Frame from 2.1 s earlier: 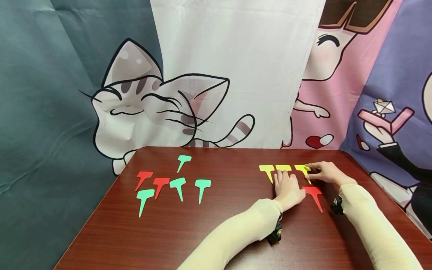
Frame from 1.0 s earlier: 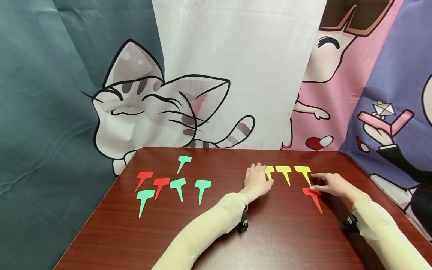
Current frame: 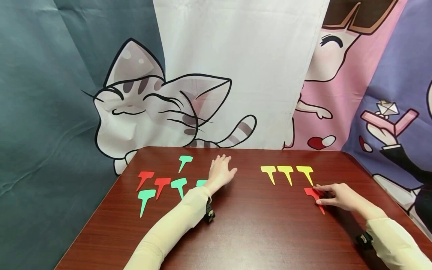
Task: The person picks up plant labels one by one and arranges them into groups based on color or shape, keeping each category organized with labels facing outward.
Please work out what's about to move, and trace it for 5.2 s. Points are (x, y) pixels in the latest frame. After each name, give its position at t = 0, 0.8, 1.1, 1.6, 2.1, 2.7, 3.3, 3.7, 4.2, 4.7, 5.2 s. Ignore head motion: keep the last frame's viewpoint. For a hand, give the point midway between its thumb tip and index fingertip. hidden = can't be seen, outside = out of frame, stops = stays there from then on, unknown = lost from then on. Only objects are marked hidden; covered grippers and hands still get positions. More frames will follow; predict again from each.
left hand: (233, 163) (212, 165) (201, 167) (185, 170) (172, 176) (159, 187) stops

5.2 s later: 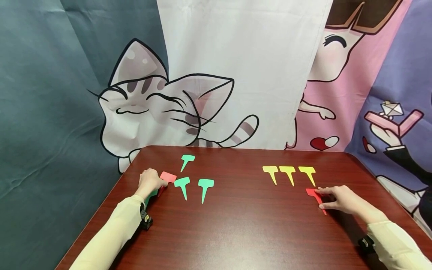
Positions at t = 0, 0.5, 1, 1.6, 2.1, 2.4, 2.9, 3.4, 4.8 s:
red T-shaped plant label: (167, 179) (168, 178) (167, 176) (168, 174) (177, 173) (184, 173) (198, 174) (213, 176) (249, 183)
left hand: (159, 186) (160, 185) (161, 185) (162, 182) (172, 180) (179, 180) (193, 181) (208, 183) (244, 189)

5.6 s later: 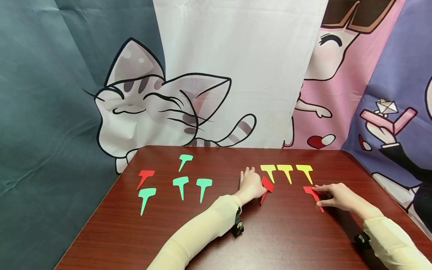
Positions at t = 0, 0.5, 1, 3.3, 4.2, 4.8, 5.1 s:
red T-shaped plant label: (267, 187) (279, 190) (285, 192) (297, 195) stops
left hand: (263, 191) (274, 194) (280, 196) (294, 198) (283, 190) (266, 177) (255, 175)

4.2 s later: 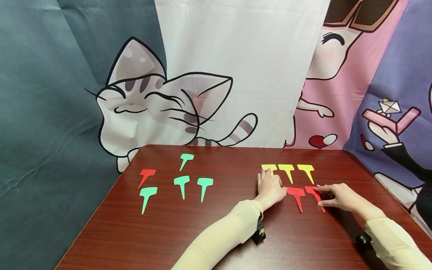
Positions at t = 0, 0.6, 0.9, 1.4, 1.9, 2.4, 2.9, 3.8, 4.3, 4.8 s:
left hand: (284, 190) (267, 177) (256, 174) (235, 170) (215, 168) (198, 169) (179, 170) (148, 175) (141, 179) (141, 179)

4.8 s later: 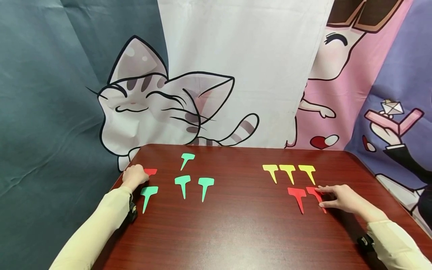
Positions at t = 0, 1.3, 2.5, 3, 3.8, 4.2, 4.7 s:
red T-shaped plant label: (149, 173) (150, 172) (152, 168) (155, 169) (170, 168) (180, 168) (191, 169)
left hand: (142, 178) (142, 179) (146, 177) (150, 176) (165, 176) (175, 176) (186, 177)

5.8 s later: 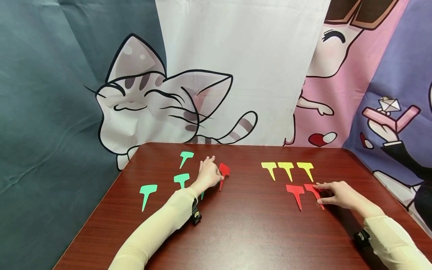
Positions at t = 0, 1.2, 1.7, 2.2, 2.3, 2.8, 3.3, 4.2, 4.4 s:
red T-shaped plant label: (224, 172) (253, 183) (262, 185) (268, 187) (269, 187) (272, 188) stops
left hand: (221, 181) (249, 190) (258, 192) (265, 193) (266, 194) (269, 194) (270, 194) (269, 195) (266, 193)

